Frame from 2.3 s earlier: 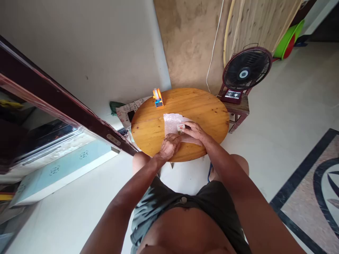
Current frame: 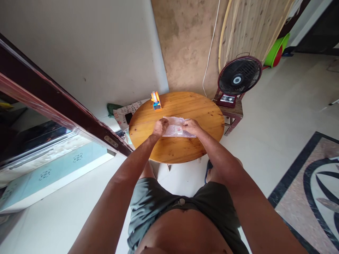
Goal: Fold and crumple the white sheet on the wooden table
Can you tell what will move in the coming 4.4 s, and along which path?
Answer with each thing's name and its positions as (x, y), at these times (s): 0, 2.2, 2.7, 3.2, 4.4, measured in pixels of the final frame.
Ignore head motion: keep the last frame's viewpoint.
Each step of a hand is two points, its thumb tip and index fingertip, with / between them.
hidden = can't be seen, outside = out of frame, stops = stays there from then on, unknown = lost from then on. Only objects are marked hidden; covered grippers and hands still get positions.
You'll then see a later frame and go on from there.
right hand: (179, 129)/(183, 130) (187, 129)/(191, 129) (189, 131)/(192, 130) (188, 132)/(191, 132) (184, 127)/(185, 130)

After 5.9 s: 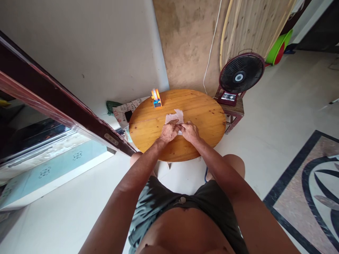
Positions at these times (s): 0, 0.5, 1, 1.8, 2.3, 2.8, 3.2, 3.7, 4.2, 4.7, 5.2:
left hand: (177, 127)/(179, 121) (174, 124)/(176, 118) (181, 119)/(180, 115) unknown

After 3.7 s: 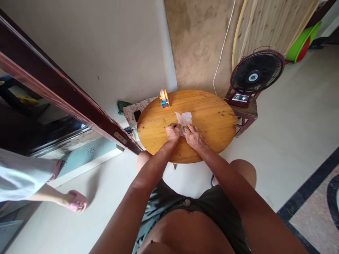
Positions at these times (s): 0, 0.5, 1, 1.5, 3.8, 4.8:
left hand: (180, 124)/(181, 126) (185, 124)/(186, 126) (187, 125)/(187, 129) (185, 130)/(190, 131) (189, 134)/(190, 130) (188, 136)/(190, 130)
right hand: (184, 133)/(183, 127) (186, 132)/(185, 130) (188, 133)/(185, 130) (189, 134)/(184, 129) (182, 120)/(184, 116) unknown

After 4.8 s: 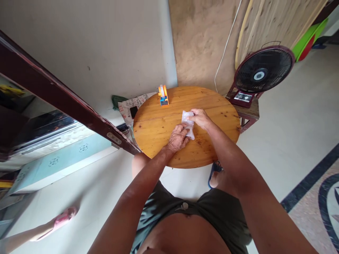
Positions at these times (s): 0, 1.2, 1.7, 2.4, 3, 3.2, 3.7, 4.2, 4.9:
white bubble wrap sheet: (188, 123) (187, 136) (188, 130) (186, 130) stops
left hand: (189, 138)/(191, 132) (185, 136)/(187, 132) (187, 130)/(187, 126) (188, 133)/(186, 125) (187, 132)/(186, 126) (188, 133)/(186, 125) (189, 132)/(186, 125) (187, 133)/(186, 125) (186, 134)/(186, 125)

